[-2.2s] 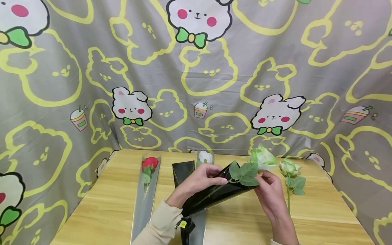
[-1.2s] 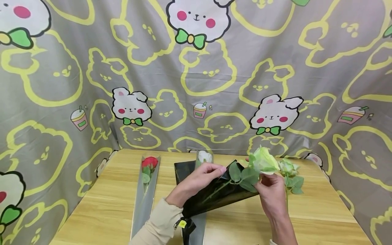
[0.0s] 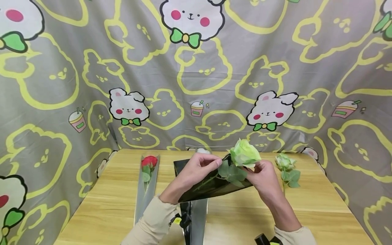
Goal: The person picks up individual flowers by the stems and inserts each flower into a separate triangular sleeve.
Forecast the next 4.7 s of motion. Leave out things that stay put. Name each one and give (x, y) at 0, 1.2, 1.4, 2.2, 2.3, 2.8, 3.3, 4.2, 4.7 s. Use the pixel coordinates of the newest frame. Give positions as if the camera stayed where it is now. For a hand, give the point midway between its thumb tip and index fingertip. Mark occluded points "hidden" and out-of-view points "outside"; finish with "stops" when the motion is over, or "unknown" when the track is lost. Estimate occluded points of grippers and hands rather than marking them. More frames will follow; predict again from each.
pale green rose: (235, 169) (223, 136) (222, 135) (216, 127) (217, 125) (215, 124) (211, 121) (203, 124) (192, 125)
black triangular sleeve: (207, 186) (207, 173) (206, 170) (205, 159) (205, 157) (218, 162) (217, 160) (211, 165) (208, 164)
left hand: (223, 163) (209, 131) (207, 130) (200, 122) (199, 119) (206, 122) (200, 118) (205, 120) (201, 119)
right hand: (239, 165) (237, 139) (236, 139) (237, 128) (236, 125) (234, 122) (225, 157) (220, 170) (218, 176)

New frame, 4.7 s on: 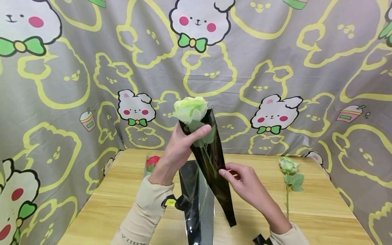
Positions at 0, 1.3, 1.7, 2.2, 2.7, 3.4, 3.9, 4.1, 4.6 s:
pale green rose: (197, 126) (194, 125) (189, 124) (191, 129) (198, 131) (197, 133) (202, 137) (201, 138) (196, 135)
black triangular sleeve: (213, 163) (207, 164) (203, 163) (203, 168) (204, 171) (200, 169) (203, 174) (202, 174) (201, 172)
left hand: (206, 120) (204, 121) (195, 116) (195, 117) (209, 121) (207, 124) (208, 125) (209, 127) (204, 121)
right hand: (221, 175) (221, 183) (221, 199) (216, 186) (206, 155) (203, 156) (206, 159) (205, 159) (197, 170)

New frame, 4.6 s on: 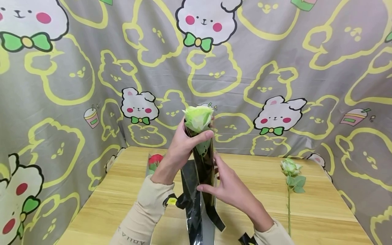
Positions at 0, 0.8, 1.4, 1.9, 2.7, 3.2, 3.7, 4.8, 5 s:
pale green rose: (201, 134) (200, 134) (194, 138) (187, 135) (182, 136) (197, 147) (197, 140) (176, 167) (178, 169)
black triangular sleeve: (205, 171) (204, 166) (198, 154) (196, 154) (197, 156) (205, 170) (206, 169) (175, 197) (172, 197)
left hand: (209, 121) (206, 121) (200, 120) (186, 112) (173, 110) (186, 123) (196, 143) (171, 168) (172, 168)
right hand: (201, 169) (204, 174) (206, 179) (211, 196) (223, 196) (214, 182) (213, 174) (275, 177) (281, 180)

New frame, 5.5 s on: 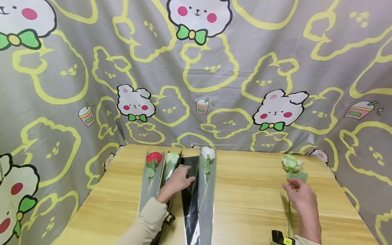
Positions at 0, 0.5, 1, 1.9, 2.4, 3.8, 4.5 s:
pale green rose: (292, 176) (292, 176) (273, 170) (272, 158) (270, 157) (267, 136) (270, 134)
black triangular sleeve: (190, 196) (192, 195) (189, 189) (181, 175) (184, 174) (202, 191) (203, 195)
left hand: (191, 172) (196, 176) (185, 166) (180, 153) (185, 157) (210, 172) (218, 181)
right hand: (288, 182) (292, 193) (287, 193) (281, 180) (281, 181) (286, 162) (293, 160)

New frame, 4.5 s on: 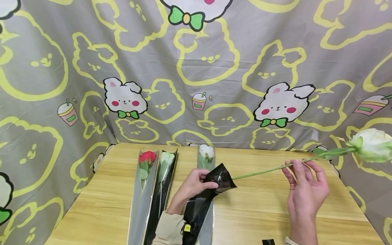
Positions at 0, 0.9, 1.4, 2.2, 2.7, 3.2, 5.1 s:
pale green rose: (318, 157) (317, 159) (297, 151) (278, 147) (258, 149) (258, 152) (267, 164)
black triangular sleeve: (201, 202) (201, 203) (203, 205) (208, 201) (213, 198) (212, 197) (214, 200)
left hand: (217, 184) (218, 185) (222, 187) (225, 186) (230, 184) (228, 182) (229, 189)
right hand: (301, 162) (302, 162) (282, 160) (254, 161) (245, 166) (253, 161) (269, 161)

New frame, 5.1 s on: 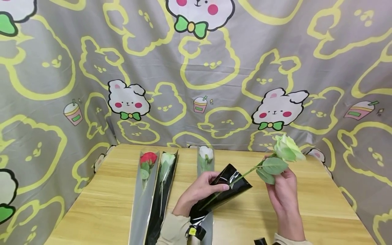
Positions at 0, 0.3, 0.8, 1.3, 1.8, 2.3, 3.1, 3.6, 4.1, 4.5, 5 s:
pale green rose: (265, 163) (253, 162) (241, 156) (236, 154) (235, 155) (234, 155) (237, 153) (236, 150) (231, 154) (229, 157) (226, 145)
black triangular sleeve: (214, 198) (213, 198) (215, 197) (213, 196) (210, 196) (211, 193) (212, 190) (214, 184) (218, 186) (212, 185) (217, 183)
left hand: (229, 187) (229, 182) (219, 175) (220, 170) (213, 163) (221, 167) (215, 162) (225, 148) (225, 144) (225, 144) (215, 136)
right hand: (268, 160) (258, 156) (247, 147) (240, 144) (241, 142) (239, 147) (242, 141) (237, 139) (236, 146) (229, 154) (247, 135)

